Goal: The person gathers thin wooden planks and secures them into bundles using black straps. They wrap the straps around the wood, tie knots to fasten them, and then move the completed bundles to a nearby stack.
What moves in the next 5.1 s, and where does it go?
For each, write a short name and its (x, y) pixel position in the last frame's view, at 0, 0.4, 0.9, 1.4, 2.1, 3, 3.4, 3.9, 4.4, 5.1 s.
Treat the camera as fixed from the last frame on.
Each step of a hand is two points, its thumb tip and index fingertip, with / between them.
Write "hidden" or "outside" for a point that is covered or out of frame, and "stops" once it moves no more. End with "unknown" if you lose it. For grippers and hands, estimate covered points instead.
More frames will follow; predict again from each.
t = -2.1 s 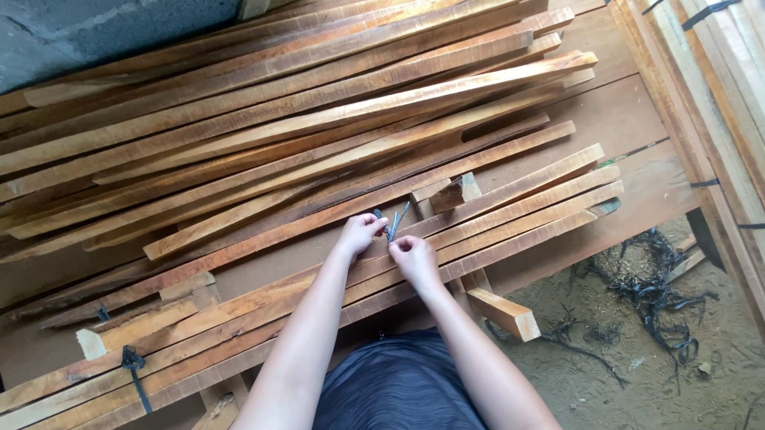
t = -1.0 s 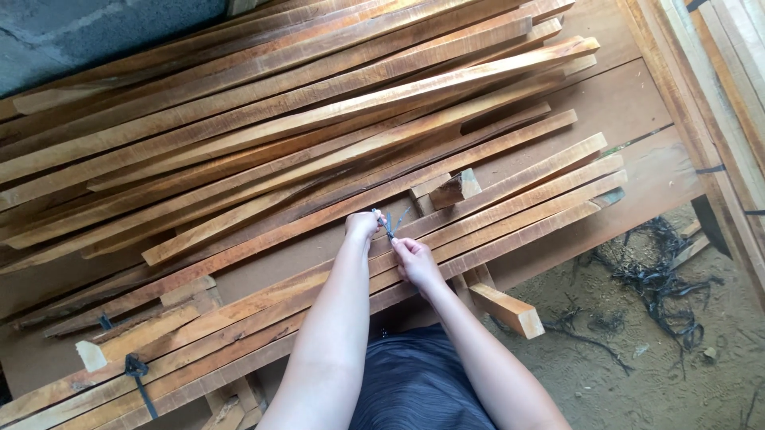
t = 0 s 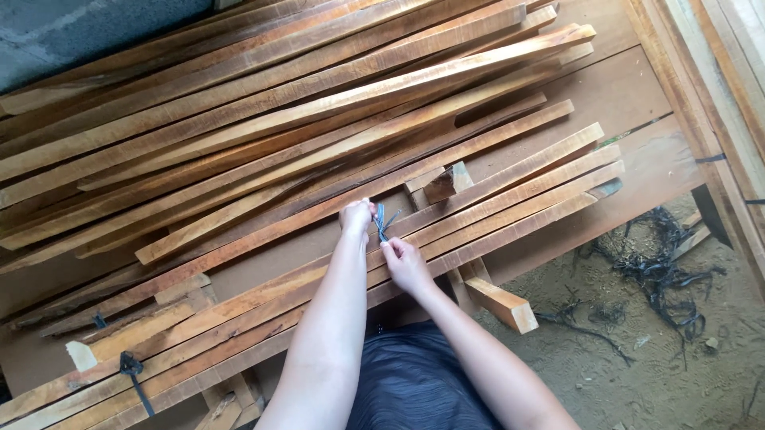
bundle of thin wooden planks: (296, 308) (296, 308) (296, 308) (296, 308) (293, 323) (298, 331) (297, 360) (312, 352) (330, 359) (323, 364)
black strap: (381, 231) (383, 238) (394, 244) (396, 240) (421, 247) stops
left hand: (368, 200)/(377, 206) (380, 197)/(383, 195) (389, 228)/(388, 228) (394, 235)/(390, 235) (380, 272)/(359, 254) (307, 278)/(298, 292) (313, 334)/(287, 317) (327, 367)/(298, 332) (334, 371)/(314, 335) (336, 366)/(315, 330)
right hand: (384, 246)/(383, 259) (379, 216)/(382, 205) (375, 202)/(376, 213) (370, 198)/(371, 211) (363, 245)/(388, 236) (329, 303)/(355, 266) (347, 340)/(359, 290) (381, 353)/(378, 303) (391, 363)/(384, 317) (388, 365)/(383, 320)

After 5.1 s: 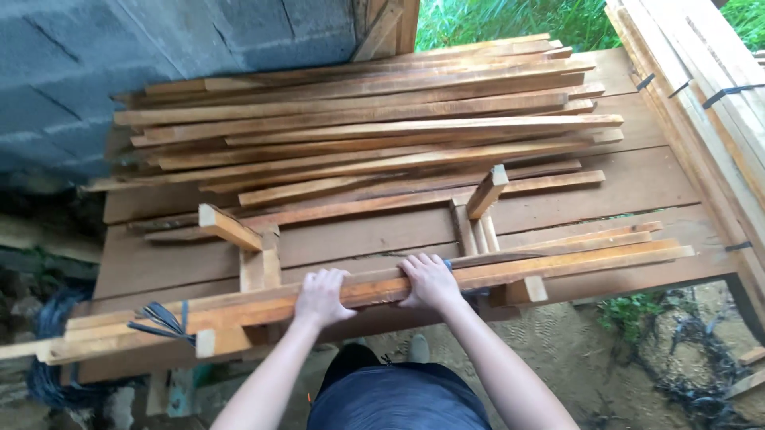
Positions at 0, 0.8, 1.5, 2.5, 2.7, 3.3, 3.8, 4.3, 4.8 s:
bundle of thin wooden planks: (347, 294) (352, 283) (357, 282) (315, 295) (308, 307) (292, 298) (294, 296) (323, 300) (338, 295)
left hand: (352, 312)/(346, 272) (383, 252)/(372, 258) (498, 236)/(480, 253) (253, 368)/(270, 362) (161, 356)/(190, 345) (177, 323)/(201, 317) (215, 349)/(227, 342) (367, 317)/(363, 271) (365, 315)/(368, 274)
right hand: (400, 303)/(406, 265) (467, 299)/(457, 300) (492, 243)/(465, 253) (271, 275)/(275, 268) (199, 288)/(215, 282) (150, 305)/(186, 306) (220, 288)/(237, 273) (390, 311)/(392, 270) (392, 308)/(398, 273)

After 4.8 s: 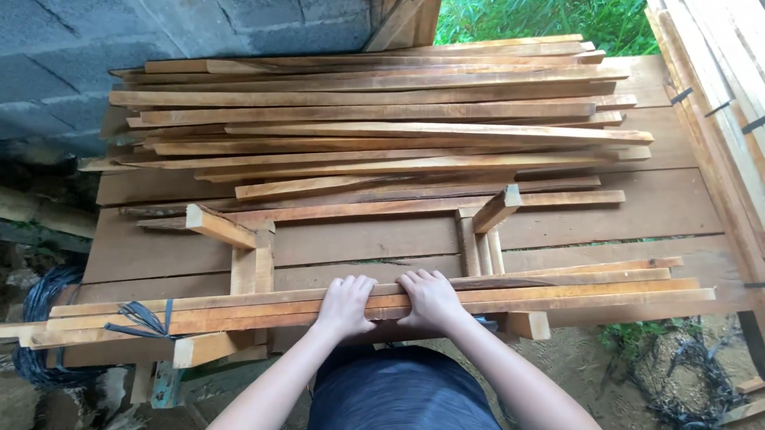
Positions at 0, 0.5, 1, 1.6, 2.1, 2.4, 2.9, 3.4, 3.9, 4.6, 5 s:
bundle of thin wooden planks: (341, 306) (338, 313) (336, 311) (332, 303) (331, 286) (336, 291) (320, 289) (321, 276) (319, 285) (324, 300) (324, 300)
left hand: (368, 327)/(373, 285) (369, 323)/(374, 279) (324, 315)/(344, 333) (296, 285)/(322, 305) (310, 294)/(324, 296) (333, 310)/(342, 330) (440, 249)/(424, 241) (454, 253)/(427, 250) (447, 262)/(424, 248) (322, 324)/(327, 321) (169, 356)/(187, 346)
right hand: (397, 326)/(405, 287) (383, 298)/(403, 286) (353, 279)/(363, 286) (336, 262)/(368, 270) (337, 263)/(370, 258) (342, 262)/(368, 257) (460, 288)/(448, 310) (473, 264)/(461, 286) (475, 269)/(459, 289) (366, 273)/(368, 274) (202, 281)/(213, 266)

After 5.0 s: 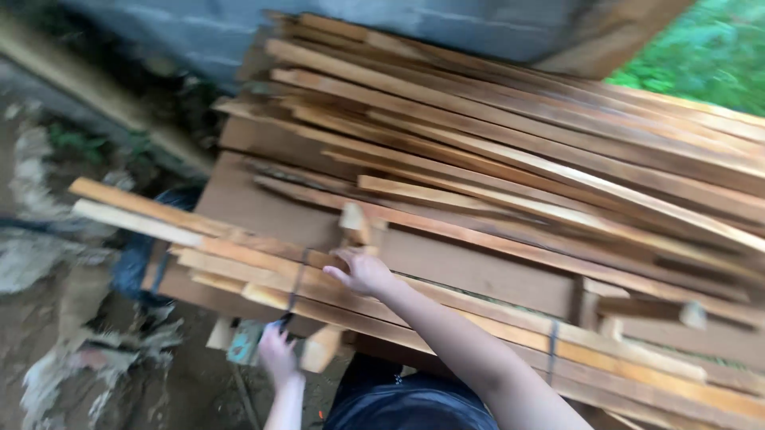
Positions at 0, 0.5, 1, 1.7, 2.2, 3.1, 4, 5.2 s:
bundle of thin wooden planks: (412, 322) (419, 312) (422, 306) (407, 319) (407, 301) (410, 339) (402, 332) (391, 323)
left hand: (271, 328)/(286, 321) (273, 294)/(288, 294) (258, 268)/(272, 296) (368, 369)/(369, 366) (402, 351)/(398, 331) (485, 411)/(486, 420) (640, 392)/(585, 376) (603, 409)/(582, 365)
right hand: (330, 270)/(338, 254) (279, 262)/(314, 265) (260, 266)/(293, 261) (440, 300)/(450, 298) (417, 317)/(442, 294) (495, 375)/(492, 373) (648, 391)/(584, 367) (621, 385)/(587, 369)

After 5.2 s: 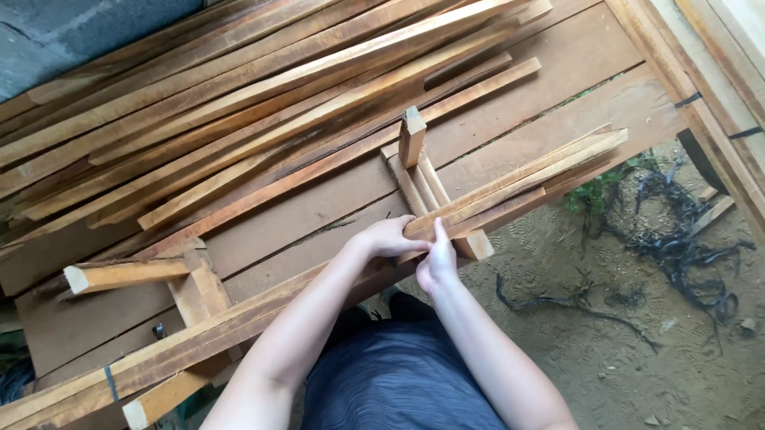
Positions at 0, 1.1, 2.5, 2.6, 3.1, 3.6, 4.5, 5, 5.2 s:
bundle of thin wooden planks: (281, 311) (227, 340) (246, 334) (251, 329) (252, 331) (253, 281) (265, 283) (269, 272) (270, 265)
left hand: (430, 248)/(416, 223) (164, 353)/(219, 327) (237, 342)/(269, 333) (245, 339)/(271, 332) (245, 342)/(275, 337) (252, 286)/(281, 288) (322, 244)/(318, 234) (346, 213)/(332, 221) (347, 209)/(340, 222)
right hand: (444, 216)/(426, 221) (172, 363)/(214, 334) (278, 282)/(311, 283) (276, 285)/(309, 285) (257, 300)/(292, 303) (260, 264)/(295, 247) (379, 252)/(381, 271) (394, 198)/(396, 225) (394, 189)/(400, 223)

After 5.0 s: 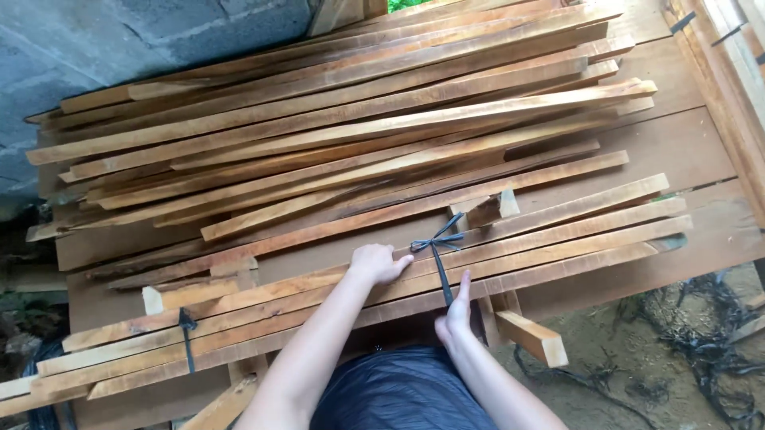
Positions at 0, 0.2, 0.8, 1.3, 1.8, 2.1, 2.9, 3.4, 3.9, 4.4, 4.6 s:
bundle of thin wooden planks: (323, 303) (326, 299) (325, 299) (322, 311) (323, 306) (317, 309) (325, 305) (279, 320) (260, 329) (256, 335) (255, 332)
left hand: (409, 257)/(389, 257) (413, 255)/(398, 262) (422, 252)/(393, 262) (417, 256)/(392, 267) (407, 261)/(392, 245) (384, 332)/(373, 278) (369, 311)/(376, 277) (313, 373)/(316, 365) (128, 351)/(153, 378) (157, 352)/(169, 365) (145, 353)/(164, 366)
right hand: (470, 260)/(457, 279) (474, 252)/(463, 279) (475, 263)/(459, 275) (469, 254)/(457, 275) (451, 257)/(451, 286) (404, 297)/(406, 288) (353, 259)/(390, 262) (271, 315)/(273, 312) (106, 378)/(145, 321) (110, 369)/(157, 327) (108, 367)/(145, 330)

